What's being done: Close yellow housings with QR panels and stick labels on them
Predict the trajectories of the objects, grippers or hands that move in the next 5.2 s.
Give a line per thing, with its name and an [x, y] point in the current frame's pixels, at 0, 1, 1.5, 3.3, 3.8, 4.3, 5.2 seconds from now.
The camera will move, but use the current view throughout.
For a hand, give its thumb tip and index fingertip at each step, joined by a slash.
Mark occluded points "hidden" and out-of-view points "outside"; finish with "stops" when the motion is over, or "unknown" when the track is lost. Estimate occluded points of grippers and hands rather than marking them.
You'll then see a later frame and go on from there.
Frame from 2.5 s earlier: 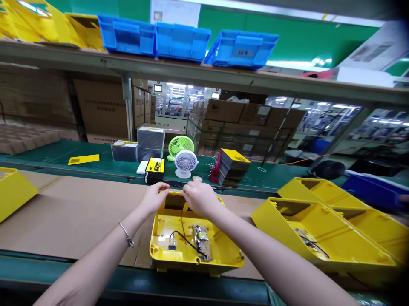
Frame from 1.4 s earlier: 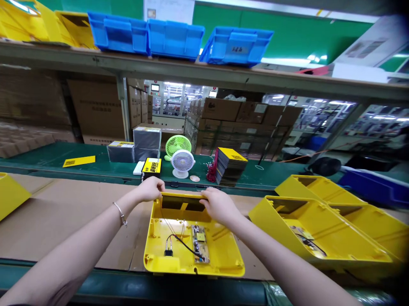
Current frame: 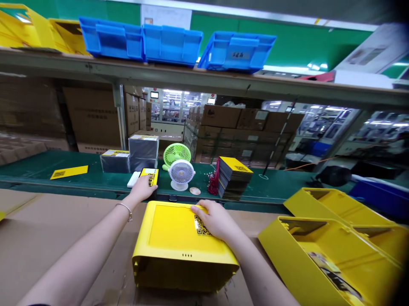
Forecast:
yellow plastic housing: [183, 244] [209, 255] [183, 261] stops
yellow and black printed label: [149, 177] [166, 255] hidden [132, 264] [136, 257] [153, 287] [184, 235]
label backing sheet: hidden [168, 247] outside hidden hidden hidden hidden
left hand: [158, 185]/[154, 177] [150, 201]/[147, 179] outside/[193, 270] [107, 220]/[151, 203] [112, 220]/[146, 198] [131, 256]/[151, 215] [182, 263]/[177, 213]
right hand: [195, 205]/[198, 212] [209, 205]/[205, 204] [190, 269]/[190, 267] unknown

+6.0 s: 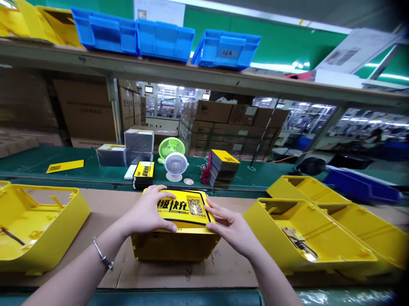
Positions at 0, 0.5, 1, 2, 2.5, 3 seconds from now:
left hand: [177, 233]/[175, 198] [178, 232]/[176, 196] [174, 230]/[176, 197] [176, 234]/[178, 196] [157, 215]/[157, 189] [184, 221]/[180, 192]
right hand: [208, 226]/[206, 205] [210, 225]/[206, 206] [209, 225]/[205, 207] [209, 225]/[204, 208] [204, 208]/[200, 188] [178, 212]/[179, 190]

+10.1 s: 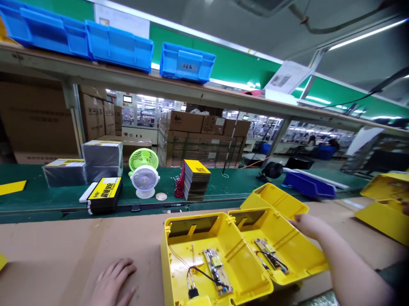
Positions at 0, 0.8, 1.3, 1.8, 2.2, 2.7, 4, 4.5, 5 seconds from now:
yellow plastic housing: [211, 259] [211, 259] [211, 259] [210, 261] [222, 252] [285, 240] [263, 227] stops
yellow plastic housing: [276, 247] [276, 247] [276, 247] [278, 254] [290, 252] [337, 237] [287, 217] stops
yellow plastic housing: [275, 202] [323, 232] [330, 234] [340, 255] [348, 251] [371, 229] hidden hidden hidden
yellow QR panel: [197, 167] [197, 167] [197, 167] [197, 167] [197, 167] [197, 167] [193, 166] [131, 230] [82, 287]
left hand: [134, 284]/[137, 269] [129, 287]/[134, 271] [129, 287]/[134, 272] [126, 289]/[133, 273] [123, 291]/[130, 276] [123, 290]/[129, 277] [123, 273]/[129, 267] [123, 267]/[128, 254] unknown
right hand: [290, 199]/[301, 219] [316, 247]/[327, 258] [309, 244]/[316, 236] [125, 300]/[145, 263] [158, 266]/[176, 245] [235, 240]/[237, 232] [186, 170]/[185, 170] [140, 256]/[126, 254] [85, 294]/[86, 276]

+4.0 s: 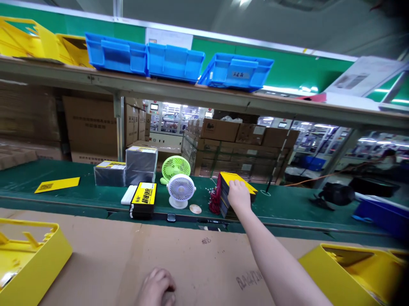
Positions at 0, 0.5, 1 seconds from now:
yellow QR panel: [238, 182] [191, 256] outside
left hand: [170, 298]/[176, 292] [175, 293]/[176, 277] unknown
right hand: [233, 187]/[230, 187] [209, 294]/[199, 290] outside/[150, 301]

